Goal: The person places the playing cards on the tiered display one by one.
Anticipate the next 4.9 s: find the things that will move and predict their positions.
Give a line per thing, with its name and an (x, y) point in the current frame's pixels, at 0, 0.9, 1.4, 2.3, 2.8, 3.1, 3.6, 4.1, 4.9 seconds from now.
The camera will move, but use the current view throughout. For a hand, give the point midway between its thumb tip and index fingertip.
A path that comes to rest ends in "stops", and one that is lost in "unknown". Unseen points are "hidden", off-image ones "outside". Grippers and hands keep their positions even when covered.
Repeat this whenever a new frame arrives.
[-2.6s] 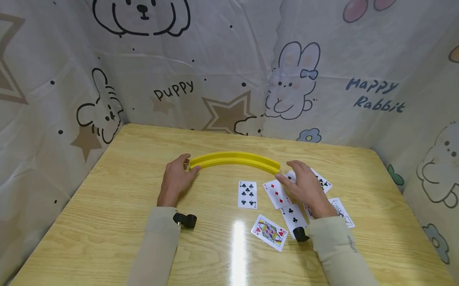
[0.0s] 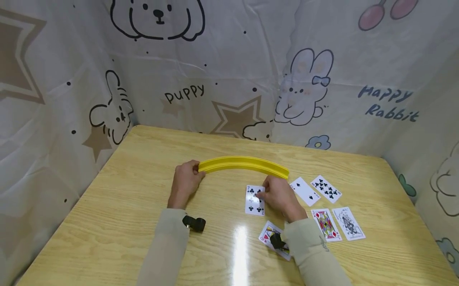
eight of clubs playing card: (255, 200) (253, 189) (251, 178) (247, 163) (242, 158) (238, 156) (227, 154) (218, 153) (212, 154)
right hand: (259, 190) (257, 178) (256, 171) (251, 158) (247, 152) (243, 150) (232, 148) (223, 147) (217, 148)

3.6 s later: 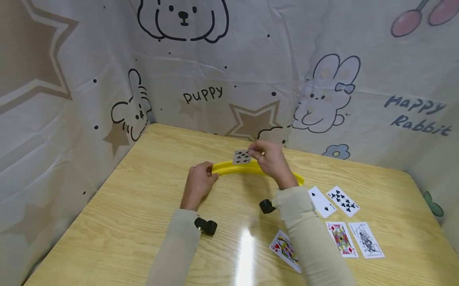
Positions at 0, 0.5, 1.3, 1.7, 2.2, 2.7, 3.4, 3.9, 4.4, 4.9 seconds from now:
eight of clubs playing card: (242, 157) (233, 156) (226, 156) stops
right hand: (248, 152) (239, 150) (232, 151) (231, 152) (230, 150) (237, 151) (251, 168) (259, 173) (266, 181) (273, 196)

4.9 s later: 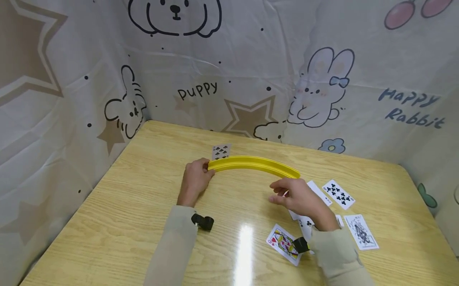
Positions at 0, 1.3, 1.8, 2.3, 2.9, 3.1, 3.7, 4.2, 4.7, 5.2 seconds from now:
queen of hearts playing card: (285, 245) (285, 245) (285, 245) (288, 246) (288, 241) (287, 234) (282, 217) (276, 204) (267, 195) (258, 183)
right hand: (268, 192) (273, 225) (273, 227) (275, 229) (276, 222) (278, 216) (280, 201) (277, 194) (273, 186) (265, 176)

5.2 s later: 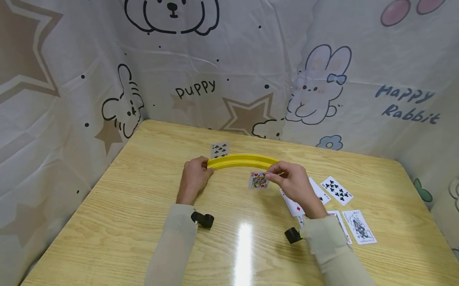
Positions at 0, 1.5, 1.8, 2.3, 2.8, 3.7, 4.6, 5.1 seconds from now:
queen of hearts playing card: (259, 180) (241, 164) (236, 161) (229, 159) (223, 160) stops
right hand: (265, 174) (247, 159) (243, 157) (235, 155) (230, 155) (228, 156) (231, 156) (239, 158)

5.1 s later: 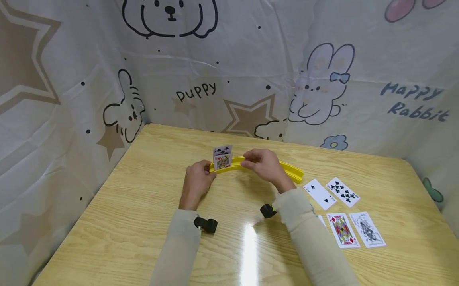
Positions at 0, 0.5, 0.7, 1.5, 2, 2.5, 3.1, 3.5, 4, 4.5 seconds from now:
right hand: (242, 160) (252, 165) (256, 167) (270, 174) (280, 179) (287, 184) (293, 187) (295, 190) stops

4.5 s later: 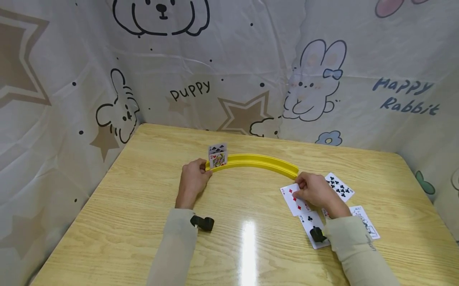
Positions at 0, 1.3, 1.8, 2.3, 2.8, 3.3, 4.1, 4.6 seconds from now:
three of diamonds playing card: (295, 199) (291, 191) (286, 181) (276, 170) (272, 166) (269, 162) (260, 157) (254, 153)
right hand: (292, 188) (292, 177) (289, 171) (284, 163) (281, 160) (278, 157) (269, 152) (263, 149)

